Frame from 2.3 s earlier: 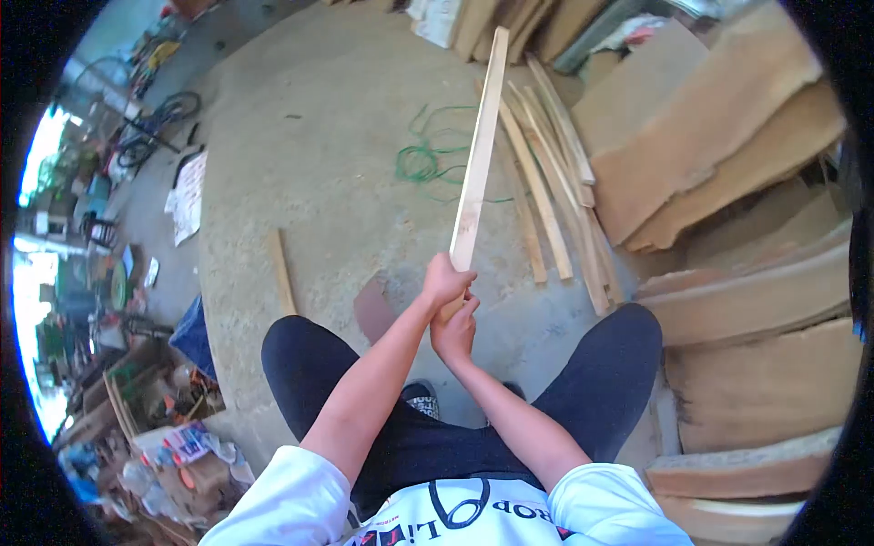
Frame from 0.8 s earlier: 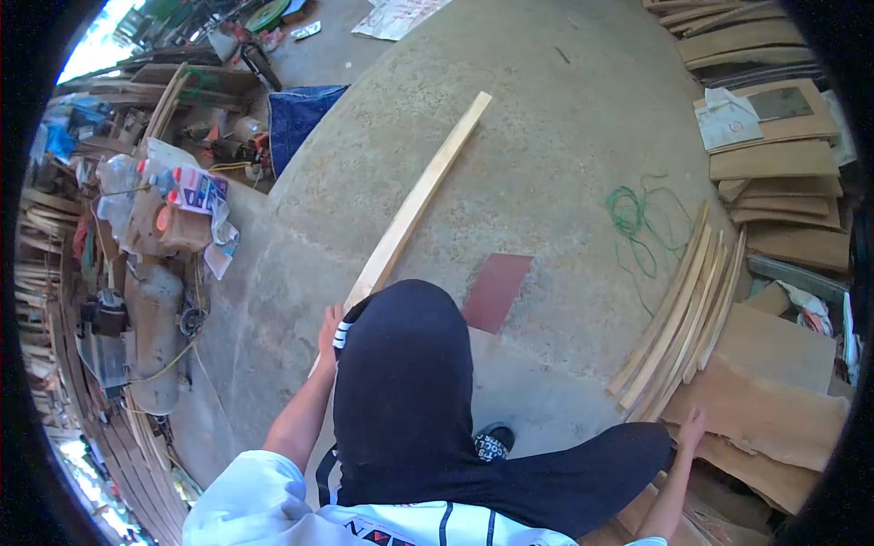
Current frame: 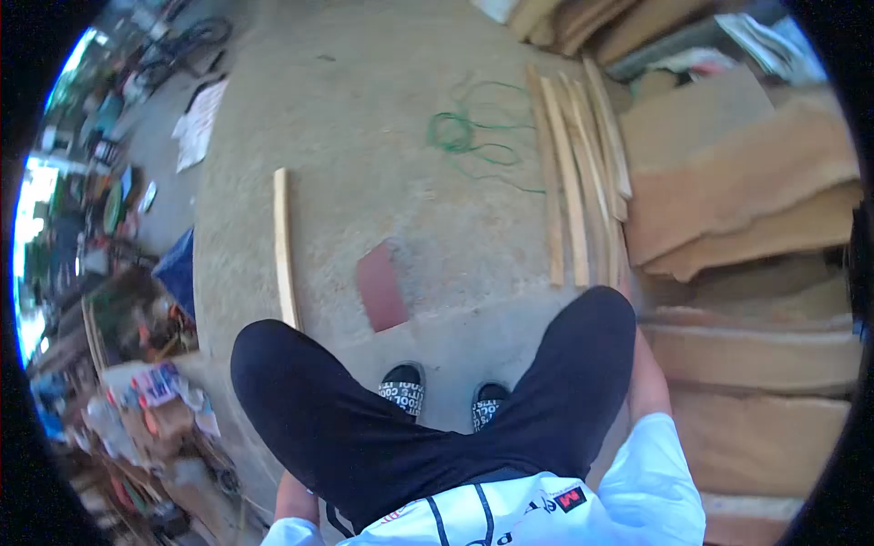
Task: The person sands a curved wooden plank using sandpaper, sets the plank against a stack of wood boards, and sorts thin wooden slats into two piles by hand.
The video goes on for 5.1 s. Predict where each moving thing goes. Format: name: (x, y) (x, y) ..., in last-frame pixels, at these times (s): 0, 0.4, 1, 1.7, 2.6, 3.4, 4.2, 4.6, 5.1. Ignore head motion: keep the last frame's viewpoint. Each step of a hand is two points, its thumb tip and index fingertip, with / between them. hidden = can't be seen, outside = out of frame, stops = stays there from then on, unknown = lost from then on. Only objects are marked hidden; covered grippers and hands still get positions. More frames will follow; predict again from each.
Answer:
long brownish wooden slat: (613, 239) (616, 262) (628, 316) (593, 182) (269, 299) (288, 296) (293, 279) stops
thin tan wooden slat: (550, 177) (550, 177) (550, 177) (550, 177) (550, 177) (550, 177) (539, 173) (516, 168) (375, 202)
left hand: (233, 320)/(220, 312) (189, 226)/(178, 214) (566, 271)/(559, 264) (566, 221)/(549, 204) (277, 312)/(272, 322) (295, 332)/(282, 335) (492, 215)/(481, 213) (508, 175)/(505, 188) (381, 157)/(387, 180)
right hand: (603, 282)/(615, 278) (604, 294)/(615, 294) (624, 391)/(630, 384) (641, 274)/(652, 261) (520, 245)/(518, 232) (567, 253)/(580, 251) (531, 247)/(550, 246) (498, 231)/(500, 244) (366, 291)/(366, 303)

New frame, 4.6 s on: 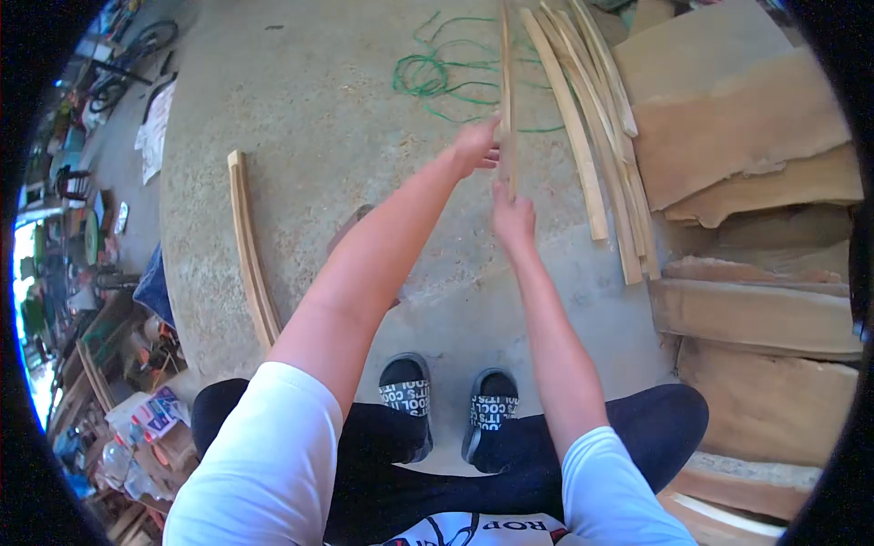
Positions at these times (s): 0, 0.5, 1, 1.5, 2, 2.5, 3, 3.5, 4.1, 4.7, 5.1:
thin tan wooden slat: (508, 102) (337, 167) (256, 257) (288, 278) (277, 274) stops
wide pale wooden slat: (571, 123) (571, 123) (571, 123) (567, 116) (558, 109) (415, 142) (279, 232) (275, 262) (259, 257) stops
short whitish wooden slat: (610, 66) (610, 66) (610, 66) (610, 66) (610, 66) (610, 66) (610, 66) (610, 66) (610, 66) (606, 61) (617, 91)
left hand: (499, 111)/(496, 129) (331, 112)/(346, 140) (274, 314)/(273, 325) (312, 341)/(299, 346) (292, 270)/(282, 274) (349, 198)/(355, 203) (285, 243)/(281, 259) (298, 321)/(277, 319) (293, 322)/(271, 291) (309, 342)/(286, 314) (322, 342)/(305, 314)
right hand: (495, 182)/(499, 199) (336, 284)/(340, 298) (442, 247)/(447, 243) (575, 199)/(599, 192) (571, 179)/(585, 185) (417, 240)/(413, 259) (328, 318)/(332, 319) (615, 228)/(637, 217) (618, 209)/(643, 198) (616, 138)/(630, 122) (632, 186)/(635, 183)

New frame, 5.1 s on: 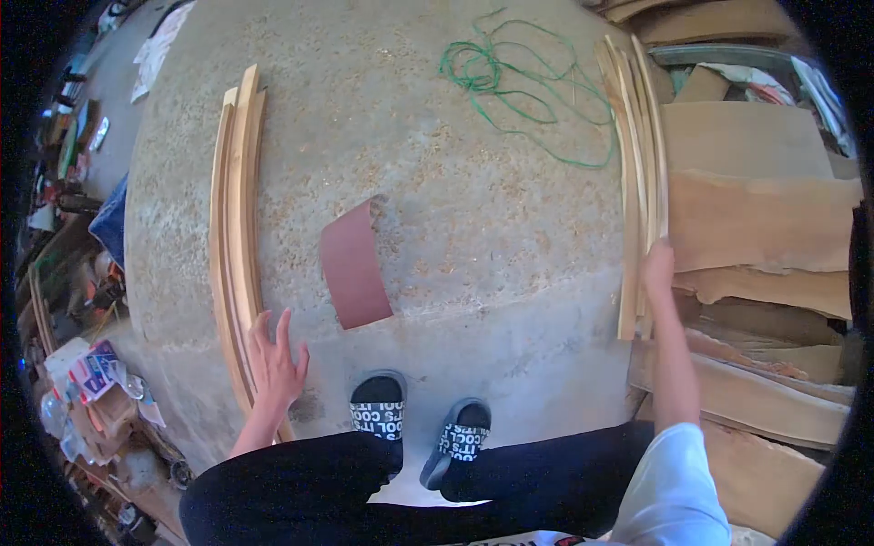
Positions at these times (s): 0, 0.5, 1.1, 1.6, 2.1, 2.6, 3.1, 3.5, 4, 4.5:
short whitish wooden slat: (658, 150) (660, 189) (592, 162) (594, 161) (597, 159) (588, 158) (456, 157) (269, 210) (255, 231) (250, 224)
left hand: (299, 347)/(285, 312) (301, 332)/(285, 301) (249, 295)/(237, 264) (248, 296)/(233, 280) (258, 307)/(230, 283) (296, 314)/(274, 285) (311, 279)/(300, 253) (277, 250)/(282, 234) (287, 297)/(263, 281) (267, 323)/(244, 285)
right hand: (650, 248)/(653, 246) (633, 282)/(652, 275) (592, 247)/(609, 230) (591, 234)/(608, 234) (591, 230)/(609, 237) (566, 207)/(565, 215) (441, 242)/(454, 248) (304, 307)/(326, 284) (295, 382)/(313, 365) (587, 273)/(604, 266)

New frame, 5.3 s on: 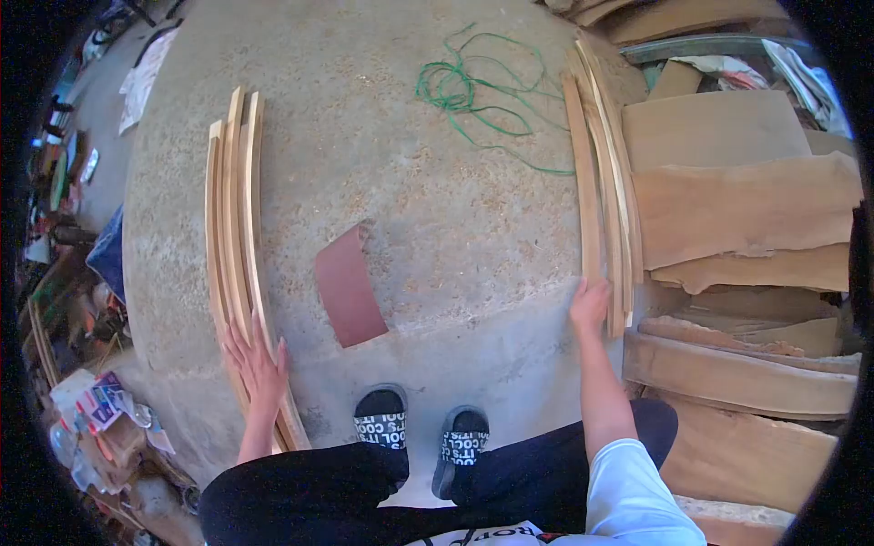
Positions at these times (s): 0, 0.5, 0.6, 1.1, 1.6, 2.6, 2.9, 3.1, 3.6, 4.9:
light brown wooden slat: (589, 212) (560, 213) (546, 212) (368, 230) (285, 267) (263, 261) stops
tapered rough-edged wooden slat: (619, 184) (619, 184) (619, 184) (619, 184) (619, 184) (619, 184) (619, 184) (618, 187) (600, 169) (223, 276)
left hand: (278, 345)/(251, 313) (281, 336)/(254, 304) (281, 334)/(255, 301) (293, 309)/(273, 277) (306, 312)/(277, 280) (282, 330)/(262, 295) (281, 330)/(261, 299) (281, 333)/(262, 305) (284, 334)/(273, 313) (243, 274)/(245, 282)
right hand: (585, 278)/(599, 282) (552, 266)/(558, 273) (536, 265)/(535, 272) (381, 298)/(383, 302) (307, 346)/(323, 347) (619, 289)/(639, 283) (614, 285)/(635, 287) (614, 282)/(635, 286) (580, 250)/(588, 253) (302, 438)/(317, 415)

